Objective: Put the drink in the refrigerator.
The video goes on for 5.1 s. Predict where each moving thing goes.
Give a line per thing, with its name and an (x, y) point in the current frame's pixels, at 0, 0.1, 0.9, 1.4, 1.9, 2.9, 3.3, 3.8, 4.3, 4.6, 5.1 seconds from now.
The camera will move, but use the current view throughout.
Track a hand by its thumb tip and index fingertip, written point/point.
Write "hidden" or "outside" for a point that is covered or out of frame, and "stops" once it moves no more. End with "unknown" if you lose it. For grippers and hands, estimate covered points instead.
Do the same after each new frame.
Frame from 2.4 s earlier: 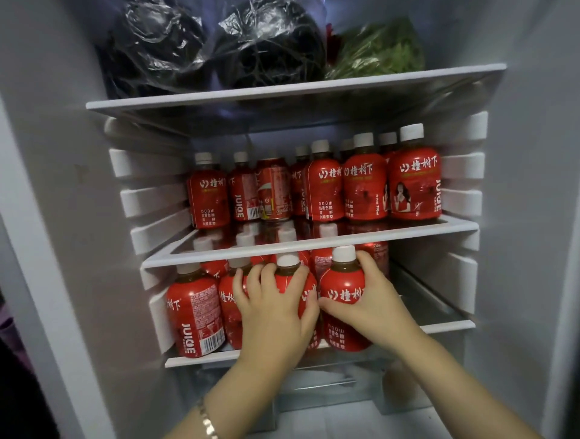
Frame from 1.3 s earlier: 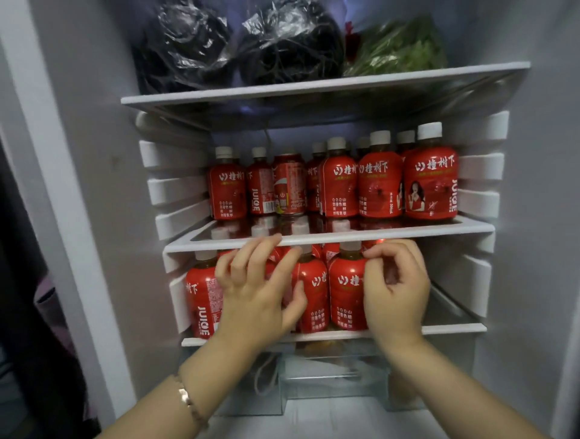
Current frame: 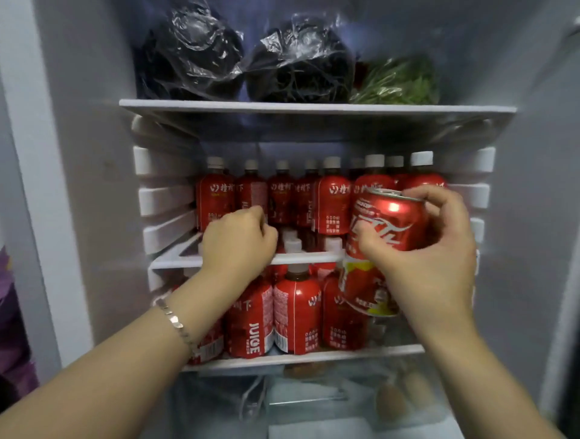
red cola can: (382, 252) (417, 275) (384, 295) (388, 300) (389, 311) stops
red juice bottle with white cap: (216, 196) (216, 196) (216, 196) (216, 196) (219, 196) (203, 199) (211, 197) (208, 195) (208, 195) (208, 195) (211, 198)
red juice bottle with white cap: (252, 191) (252, 191) (252, 191) (252, 191) (252, 191) (241, 201) (233, 191) (229, 190) stops
red juice bottle with white cap: (282, 195) (282, 195) (282, 195) (282, 195) (282, 195) (282, 195) (282, 195) (282, 195) (277, 195) (273, 195) (269, 205)
left hand: (265, 219)/(258, 224) (277, 230)/(273, 235) (268, 237)/(269, 242) (269, 236)/(273, 241) (238, 198)/(205, 171) (211, 162)/(202, 151) (237, 205)/(221, 159) (224, 209)/(217, 162) (222, 204)/(217, 168) (220, 204)/(214, 172) (209, 187)/(208, 162)
right hand: (355, 231)/(405, 196) (386, 253)/(436, 222) (371, 288)/(397, 268) (364, 290)/(381, 282) (268, 218)/(266, 194) (225, 183)/(208, 153) (240, 213)/(243, 201) (228, 232)/(222, 194) (265, 183)/(266, 167) (261, 197)/(259, 175) (248, 200)/(258, 152)

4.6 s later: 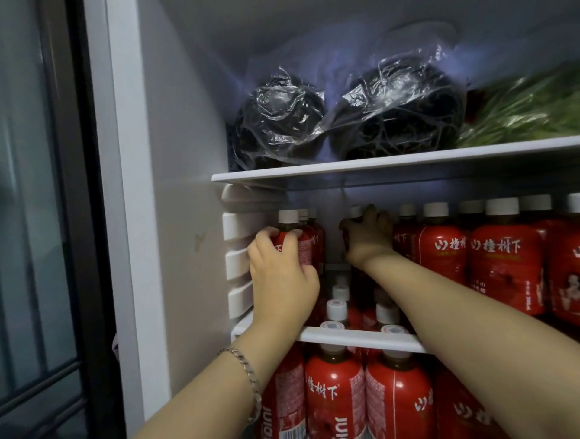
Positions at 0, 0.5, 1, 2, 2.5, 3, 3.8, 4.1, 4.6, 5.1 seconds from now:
red juice bottle with white cap: (360, 243) (356, 263) (284, 268) (272, 270) stops
red juice bottle with white cap: (405, 237) (405, 237) (405, 237) (398, 258) (341, 246) stops
red juice bottle with white cap: hidden hidden hidden hidden (410, 246) (408, 247) (380, 245) stops
red juice bottle with white cap: hidden hidden hidden hidden (438, 242) (438, 242) (440, 245) (431, 245) (418, 245) (422, 243)
left hand: (301, 261)/(296, 227) (289, 250)/(289, 222) (300, 287)/(272, 218) (304, 285)/(300, 259) (299, 279)/(298, 264) (301, 278)/(298, 267) (302, 281)/(298, 271) stops
right hand: (347, 247)/(344, 222) (331, 259)/(341, 206) (294, 273)/(297, 213) (378, 261)/(407, 202) (344, 253)/(352, 244) (394, 240)/(424, 206) (409, 232)/(413, 215) (408, 240)/(414, 220) (406, 242)/(403, 223) (454, 243)/(469, 211)

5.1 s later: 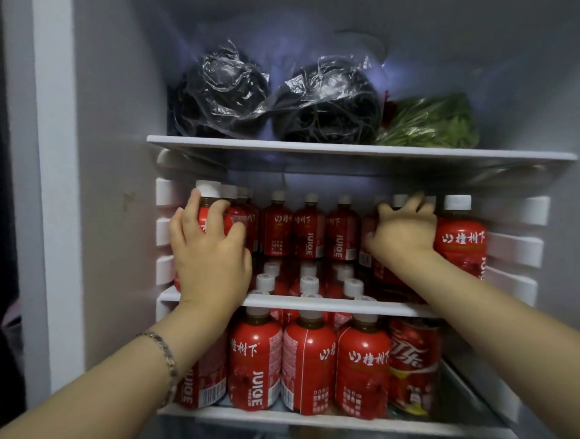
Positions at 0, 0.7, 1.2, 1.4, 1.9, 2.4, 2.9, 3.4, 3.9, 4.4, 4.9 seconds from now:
red juice bottle with white cap: (343, 231) (343, 231) (343, 231) (343, 231) (343, 231) (346, 232) (359, 236) (282, 240) (271, 241) (271, 241) hidden
red juice bottle with white cap: (399, 243) (274, 232) (278, 230) (277, 227) (276, 226) (272, 226) (272, 226) hidden hidden hidden hidden
red juice bottle with white cap: (373, 237) (373, 237) (388, 232) (382, 231) (314, 229) stops
red juice bottle with white cap: (459, 243) (459, 243) (459, 243) (459, 243) (459, 243) (459, 243) (459, 243) (459, 243) (457, 246) (427, 251) (264, 241)
left hand: (234, 252)/(230, 246) (232, 256)/(232, 242) (297, 248)/(301, 211) (290, 252)/(298, 222) (282, 244)/(296, 211) (306, 250)/(333, 212) (314, 253)/(327, 239) (239, 264)/(233, 215) (290, 256)/(281, 213) (288, 255)/(277, 206) (279, 260)/(253, 204)
right hand: (368, 229)/(383, 204) (271, 235)/(267, 190) (356, 219)/(366, 190) (357, 231)/(366, 207) (301, 219)/(301, 204) (335, 217)/(350, 191) (342, 230)/(371, 193) (264, 235)/(291, 207) (399, 221)/(410, 190) (396, 246)/(446, 206) (260, 221)/(280, 205)

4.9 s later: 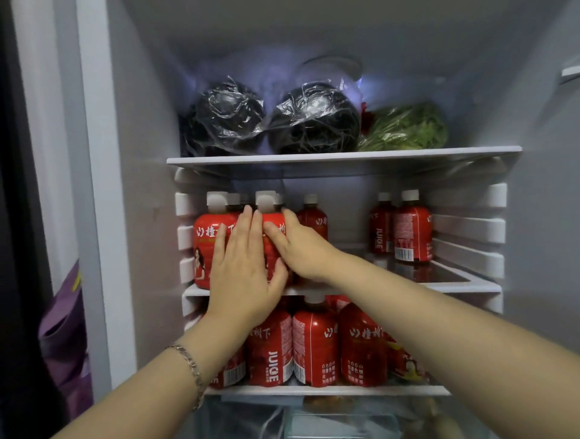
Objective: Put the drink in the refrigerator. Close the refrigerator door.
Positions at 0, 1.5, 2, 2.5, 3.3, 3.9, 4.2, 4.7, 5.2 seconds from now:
red juice bottle with white cap: (412, 230) (310, 235) (312, 234) (312, 234) hidden hidden hidden hidden hidden
red juice bottle with white cap: (382, 226) (382, 226) (385, 225) (381, 225) (311, 242) stops
left hand: (282, 254)/(257, 208) (289, 244)/(284, 235) (288, 243)/(284, 237) (288, 244)/(283, 237) (274, 234)/(214, 204) (271, 239)/(208, 208) (267, 344)/(253, 376) unknown
right hand: (264, 223)/(280, 208) (301, 263)/(322, 213) (357, 227)/(356, 199) (364, 227)/(372, 206) (292, 228)/(327, 194) (287, 245)/(328, 221) (323, 334)/(333, 329) unknown

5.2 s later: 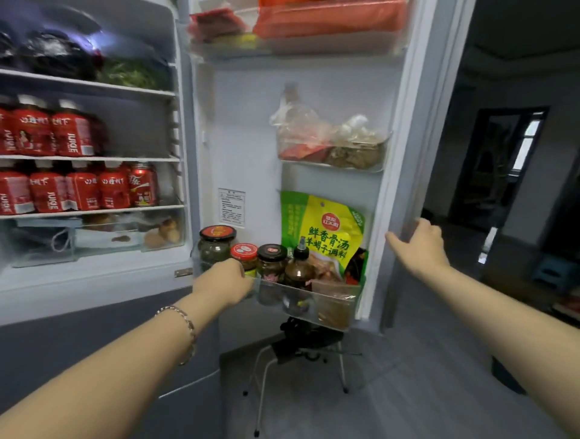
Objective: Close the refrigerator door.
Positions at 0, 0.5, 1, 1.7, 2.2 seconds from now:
grey refrigerator door: (304, 163) (293, 161) (279, 203) (93, 191) (63, 171)
left hand: (246, 278)/(242, 287) (236, 287)/(236, 303) (70, 372)/(71, 400) outside outside
right hand: (387, 232)/(416, 221) (378, 231)/(413, 222) (296, 316)/(347, 273) outside outside

